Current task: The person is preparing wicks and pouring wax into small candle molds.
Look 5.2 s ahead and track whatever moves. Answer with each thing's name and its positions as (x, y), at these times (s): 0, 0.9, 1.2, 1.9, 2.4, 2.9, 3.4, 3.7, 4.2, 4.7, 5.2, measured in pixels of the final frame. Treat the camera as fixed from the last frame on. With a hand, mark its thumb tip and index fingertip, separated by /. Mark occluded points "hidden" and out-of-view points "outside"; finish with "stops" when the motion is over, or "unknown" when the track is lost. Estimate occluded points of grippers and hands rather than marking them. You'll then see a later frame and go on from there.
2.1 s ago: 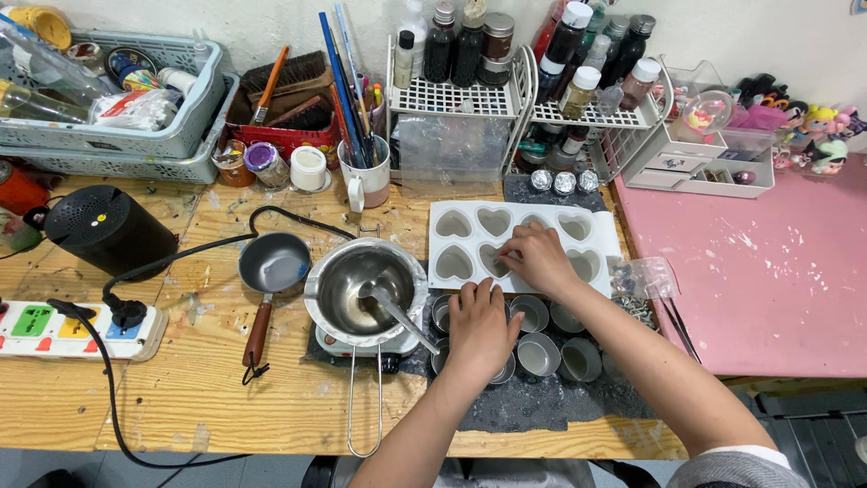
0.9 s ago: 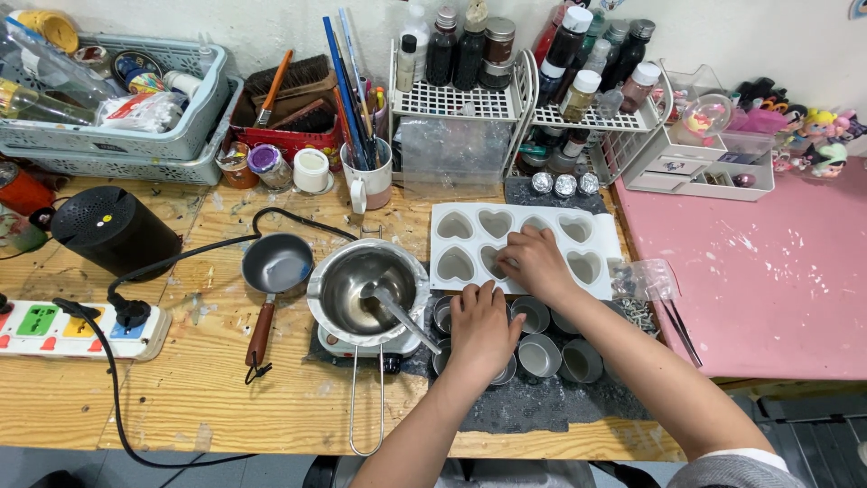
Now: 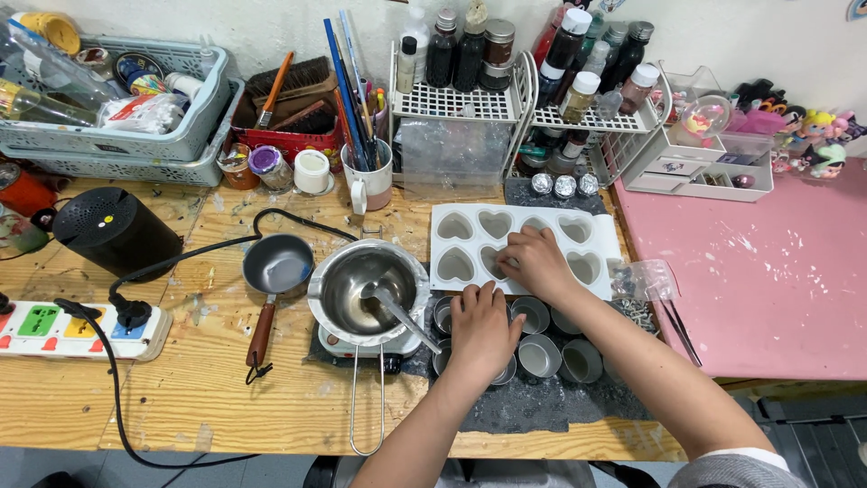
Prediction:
thin white candle wick: hidden hidden hidden hidden (445, 194) (452, 188) (622, 312) (669, 351) (640, 344) (643, 350) (651, 369)
small metal wick tab: hidden hidden hidden hidden hidden hidden hidden hidden hidden (642, 345) (650, 367)
left hand: (523, 318)/(497, 292) (523, 320)/(498, 292) (522, 318)/(497, 292) (524, 318)/(499, 290) (524, 320)/(497, 290) (526, 321)/(501, 290) (525, 320)/(515, 295) (529, 323)/(527, 302) (542, 335)/(543, 314) (576, 359)/(579, 342) (621, 377)/(632, 347)
right hand: (502, 268)/(504, 265) (503, 270)/(505, 266) (505, 269)/(506, 266) (459, 205)/(458, 195) (448, 201)/(448, 197) (460, 199)/(458, 187) (625, 328)/(621, 316) (671, 356)/(674, 347) (632, 352)/(642, 341) (640, 356)/(646, 351) (658, 374)/(661, 367)

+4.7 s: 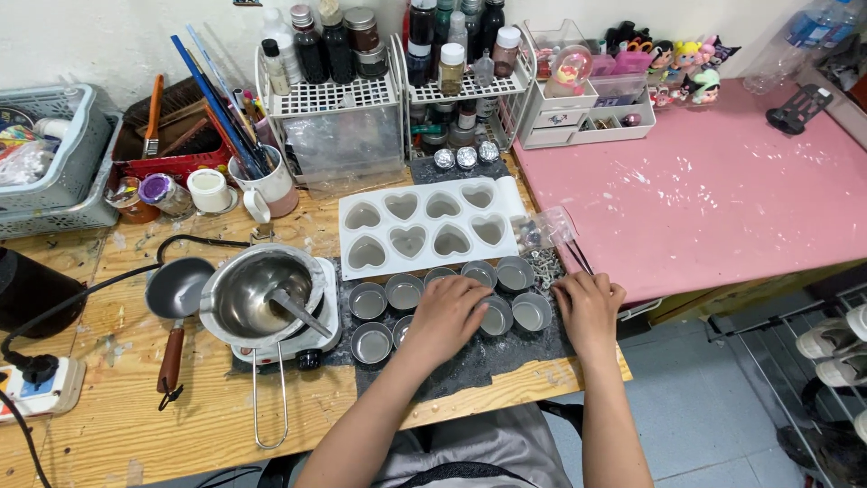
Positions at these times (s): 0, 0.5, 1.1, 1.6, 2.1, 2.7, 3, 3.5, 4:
thin white candle wick: (555, 286) (561, 301) (511, 320) (517, 324) (499, 296) (470, 254) (443, 244) (455, 240) (456, 247)
small metal wick tab: (554, 282) (560, 300) (510, 323) (518, 325) (494, 289) (453, 257) (440, 245) (449, 241) (452, 248)
left hand: (486, 308)/(488, 292) (523, 313)/(529, 284) (504, 317)/(505, 314) (504, 320)/(510, 316) (488, 289)/(485, 282) (457, 262)/(453, 250) (442, 252)/(438, 238) (445, 243)/(443, 236) (440, 247)/(446, 246)
right hand: (554, 292)/(558, 287) (568, 305)/(568, 297) (514, 330)/(523, 323) (519, 331)/(523, 328) (503, 307)/(504, 298) (466, 259)/(460, 246) (445, 247)/(444, 236) (465, 241)/(462, 234) (461, 248)/(461, 239)

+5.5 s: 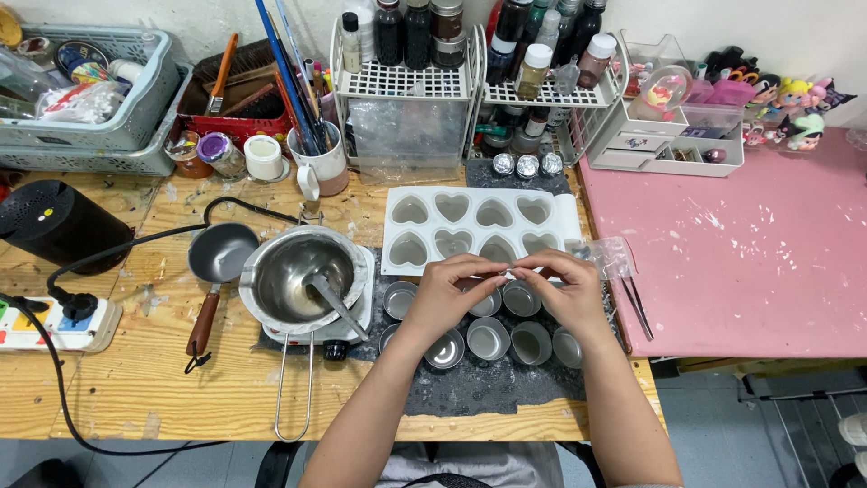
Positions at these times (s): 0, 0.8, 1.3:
thin white candle wick: (511, 272) (508, 274) (492, 284)
small metal wick tab: (508, 274) (503, 274) (471, 284)
left hand: (501, 282)/(506, 265) (498, 282)/(500, 267) (464, 294)/(463, 284)
right hand: (519, 272)/(518, 262) (517, 275)/(517, 266) (506, 288)/(507, 279)

